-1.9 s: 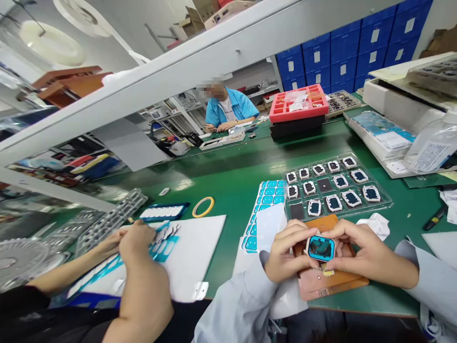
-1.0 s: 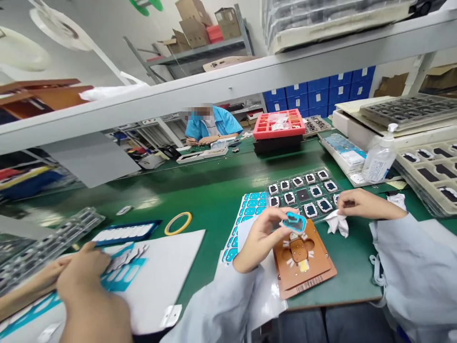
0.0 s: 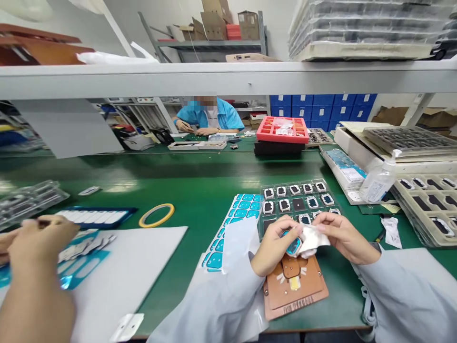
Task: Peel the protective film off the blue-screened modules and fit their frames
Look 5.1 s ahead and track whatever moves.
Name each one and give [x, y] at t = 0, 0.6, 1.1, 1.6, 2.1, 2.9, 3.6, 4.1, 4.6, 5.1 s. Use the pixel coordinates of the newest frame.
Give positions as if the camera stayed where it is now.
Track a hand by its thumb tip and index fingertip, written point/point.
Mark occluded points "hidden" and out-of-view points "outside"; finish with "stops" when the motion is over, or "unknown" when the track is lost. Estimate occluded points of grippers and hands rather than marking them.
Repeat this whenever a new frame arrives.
blue-screened module in white frame: [293, 246] [295, 252] [292, 234] [291, 229] [296, 228] [297, 227] [301, 231] [304, 253] [301, 246] [298, 242]
white wiping cloth: [311, 240] [312, 246] [343, 232] [379, 181] [382, 179] [376, 180] [323, 219] [317, 244] [319, 243] [310, 239]
left hand: [305, 226]/[303, 237] [311, 230]/[302, 245] [300, 233]/[298, 221] [296, 229]/[292, 221] [298, 240]/[294, 221] [295, 228]/[294, 218] [294, 225]/[297, 214] [300, 241]/[311, 235] [294, 233]/[307, 234] [294, 224]/[304, 228]
right hand: [316, 225]/[315, 226] [312, 227]/[314, 235] [336, 215]/[335, 211] [398, 158]/[398, 161] [397, 159]/[393, 159] [391, 161]/[388, 162] [329, 197]/[332, 203] [314, 226]/[315, 225] [314, 236]/[317, 235] [310, 233]/[317, 237]

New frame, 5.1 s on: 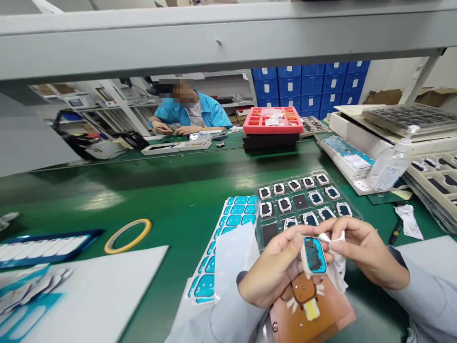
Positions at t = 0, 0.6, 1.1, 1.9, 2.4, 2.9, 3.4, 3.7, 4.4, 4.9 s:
white wiping cloth: [337, 259] [329, 245] [331, 239] [331, 245] [332, 258] [332, 261] [334, 263] [337, 270] [341, 277] [341, 277]
left hand: [306, 233]/[316, 233] [318, 250]/[321, 228] [320, 253]/[317, 223] [319, 251]/[312, 226] [317, 242]/[315, 238] [323, 246]/[319, 241] [327, 251]/[320, 242] [329, 250]/[319, 246] stops
right hand: [329, 242]/[336, 245] [327, 251]/[324, 247] [336, 230]/[339, 231] [340, 228]/[337, 233] [327, 237]/[323, 242] [327, 236]/[324, 243] [327, 240]/[321, 246] [327, 240]/[325, 249] [331, 241]/[329, 255] [331, 239]/[332, 257]

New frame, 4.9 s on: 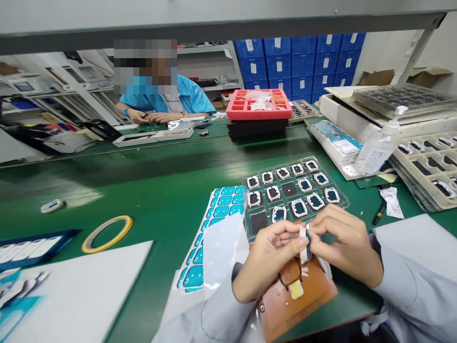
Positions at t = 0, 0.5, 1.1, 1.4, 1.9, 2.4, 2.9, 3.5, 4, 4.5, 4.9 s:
blue-screened module in white frame: [305, 243] [304, 240] [294, 233] [295, 231] [298, 245] [305, 257] [303, 252] [303, 249] [299, 249] [303, 250] [305, 250]
white wiping cloth: [323, 263] [323, 261] [317, 250] [319, 248] [323, 244] [321, 246] [318, 239] [316, 230] [320, 223] [322, 234] [324, 237]
left hand: [314, 241]/[304, 237] [310, 235]/[304, 234] [291, 218]/[293, 216] [304, 246]/[297, 207] [306, 279]/[305, 231] [318, 312]/[318, 242] [315, 289]/[315, 234] [315, 284]/[314, 232] [311, 281]/[311, 228] [315, 285]/[315, 231] [316, 286]/[317, 230]
right hand: [316, 227]/[315, 244] [314, 226]/[313, 239] [308, 221]/[312, 221] [310, 221]/[311, 221] [317, 225]/[320, 219] [319, 228]/[321, 220] [316, 226]/[322, 226] [320, 214]/[323, 221] [324, 211]/[322, 205] [335, 222]/[327, 234] [323, 230]/[336, 227]

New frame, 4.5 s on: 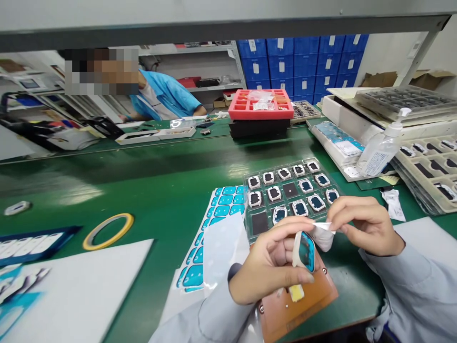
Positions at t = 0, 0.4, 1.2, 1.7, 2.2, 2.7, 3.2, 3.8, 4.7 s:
blue-screened module in white frame: [304, 252] [305, 252] [306, 244] [304, 243] [306, 245] [307, 244] [303, 239] [305, 240] [306, 242]
white wiping cloth: [323, 235] [325, 238] [328, 243] [316, 239] [319, 241] [320, 242] [321, 244] [322, 245] [323, 234]
left hand: [316, 288]/[316, 232] [317, 288]/[318, 232] [315, 271]/[312, 217] [320, 274]/[311, 217] [322, 276]/[314, 218] [322, 276]/[317, 220] [316, 262]/[302, 220] [317, 264]/[305, 222] [317, 259]/[311, 226]
right hand: [336, 224]/[328, 236] [324, 232]/[337, 229] [323, 230]/[328, 237] [315, 234]/[310, 238] [317, 231]/[317, 243] [315, 229]/[312, 239] [316, 230]/[316, 240] [315, 228]/[315, 236] [321, 217]/[323, 222]

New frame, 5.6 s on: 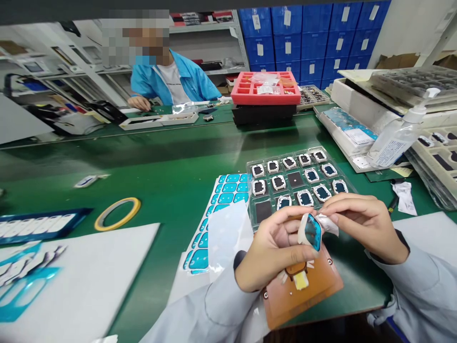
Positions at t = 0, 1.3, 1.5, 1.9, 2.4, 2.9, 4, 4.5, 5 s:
blue-screened module in white frame: [310, 232] [316, 233] [318, 233] [313, 232] [321, 236] [304, 167] [306, 184] stops
white wiping cloth: [328, 224] [325, 228] [325, 228] [334, 217] [367, 184] [345, 185] hidden hidden hidden
translucent protective film sheet: [229, 234] [229, 234] [229, 234] [229, 234] [229, 234] [229, 234] [237, 268] outside outside
left hand: [322, 257]/[314, 213] [327, 267]/[319, 210] [328, 268]/[319, 211] [322, 254]/[314, 210] [319, 253]/[310, 212] [306, 186]/[300, 161] [237, 294]/[236, 226] outside outside
right hand: [328, 215]/[321, 218] [325, 221]/[323, 230] [326, 221]/[323, 231] [348, 200]/[354, 204] [384, 162]/[378, 164] [360, 173]/[355, 176] [346, 181]/[343, 185] [343, 185]/[342, 185] [343, 186]/[342, 185]

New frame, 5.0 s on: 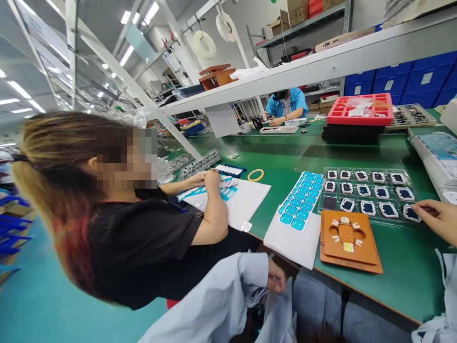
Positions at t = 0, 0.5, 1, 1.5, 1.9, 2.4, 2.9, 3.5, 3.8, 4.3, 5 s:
white module frame: [330, 186] [330, 186] [330, 186] [330, 186] [330, 186] [330, 186] [328, 186] [349, 190] [352, 193] [372, 214] [370, 220]
left hand: [289, 292]/[291, 284] [300, 234]/[298, 222] [299, 233]/[296, 223] [296, 231]/[293, 226] [339, 227]/[343, 233] [334, 233]/[343, 241] [331, 194]/[329, 191] [349, 200]/[348, 198] [351, 204]/[352, 203] [363, 231]/[364, 227] [361, 242]/[357, 232]
right hand: [413, 211]/[413, 211] [411, 210]/[410, 212] [410, 211]/[407, 213] [409, 211]/[406, 213] [407, 210]/[404, 214] [406, 209]/[402, 214] [402, 209]/[398, 213] [349, 274]/[336, 236] [356, 268]/[343, 229] [371, 218]/[370, 216] [373, 236]/[371, 220]

